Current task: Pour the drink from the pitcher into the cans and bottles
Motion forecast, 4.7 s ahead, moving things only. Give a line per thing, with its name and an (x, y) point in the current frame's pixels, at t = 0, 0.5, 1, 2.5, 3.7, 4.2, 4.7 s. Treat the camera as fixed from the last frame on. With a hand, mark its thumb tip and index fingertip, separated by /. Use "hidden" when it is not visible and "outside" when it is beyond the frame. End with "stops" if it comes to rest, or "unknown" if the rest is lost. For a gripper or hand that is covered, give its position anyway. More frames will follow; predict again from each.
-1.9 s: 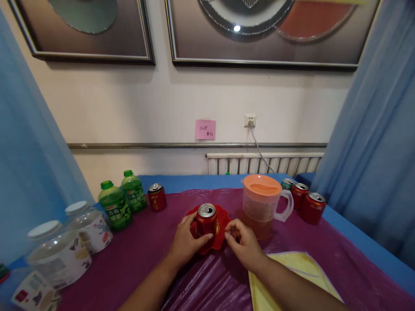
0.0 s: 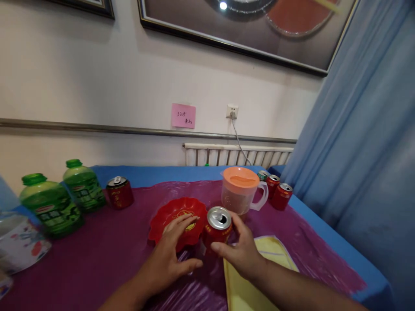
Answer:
red can with silver top: (217, 228) (296, 213) (292, 210) (294, 213) stops
red can with black band: (119, 193) (119, 193) (119, 193) (119, 193) (117, 195) (154, 203) (178, 226)
left hand: (198, 261)/(194, 219) (193, 242)/(193, 220) (191, 240)/(193, 223) (124, 206)/(126, 205) (130, 199)/(116, 197) (168, 207)/(151, 195) (177, 233)/(171, 215)
right hand: (212, 246)/(218, 215) (290, 209)/(300, 205) (291, 210)/(306, 207) outside unknown

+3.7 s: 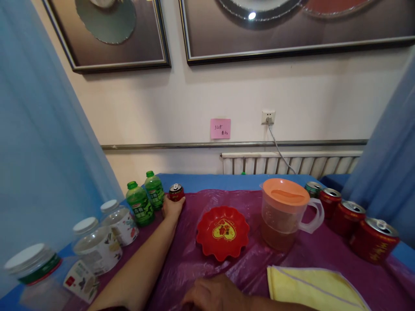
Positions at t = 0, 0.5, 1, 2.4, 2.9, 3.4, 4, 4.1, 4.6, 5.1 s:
red can with black band: (176, 194) (202, 205) (223, 229) (225, 229) (217, 220) (220, 220) (219, 222) (220, 223) (221, 226) (221, 229)
clear pitcher with orange lid: (283, 214) (283, 214) (283, 214) (283, 214) (283, 214) (283, 214) (273, 215) (273, 215) (262, 217) (251, 222)
left hand: (184, 198)/(175, 195) (213, 210)/(200, 197) (222, 235)/(216, 217) (226, 244)/(223, 217) (222, 232)/(214, 212) (224, 233)/(216, 211) (224, 234)/(217, 212) (224, 235)/(217, 213) (226, 241)/(219, 217) (228, 245)/(220, 219)

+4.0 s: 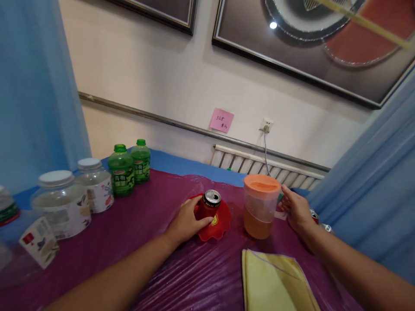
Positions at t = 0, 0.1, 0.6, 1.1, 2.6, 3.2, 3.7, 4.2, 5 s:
red can with black band: (209, 206) (210, 206) (211, 209) (212, 211) stops
left hand: (210, 218)/(206, 197) (210, 219)/(206, 198) (211, 224)/(207, 202) (213, 227)/(208, 203) (213, 230)/(209, 205) stops
right hand: (283, 185)/(289, 201) (281, 182)/(289, 197) (270, 173)/(286, 187) (255, 176)/(275, 185) stops

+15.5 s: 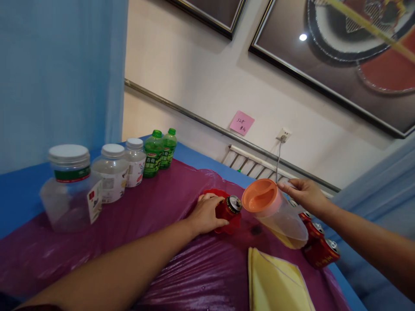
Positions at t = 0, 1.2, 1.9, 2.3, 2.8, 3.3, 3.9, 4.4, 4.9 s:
red can with black band: (230, 209) (232, 198) (241, 205) (243, 208) (269, 204) (348, 263) (344, 267) (352, 273) (352, 273)
clear pitcher with orange lid: (274, 213) hidden (281, 205) stops
left hand: (228, 225)/(226, 201) (225, 210)/(222, 191) (226, 216)/(225, 196) (228, 219)/(231, 200) (230, 219)/(232, 194) (227, 210)/(229, 191) (228, 207)/(229, 192) (227, 208)/(229, 192) (213, 177)/(208, 171)

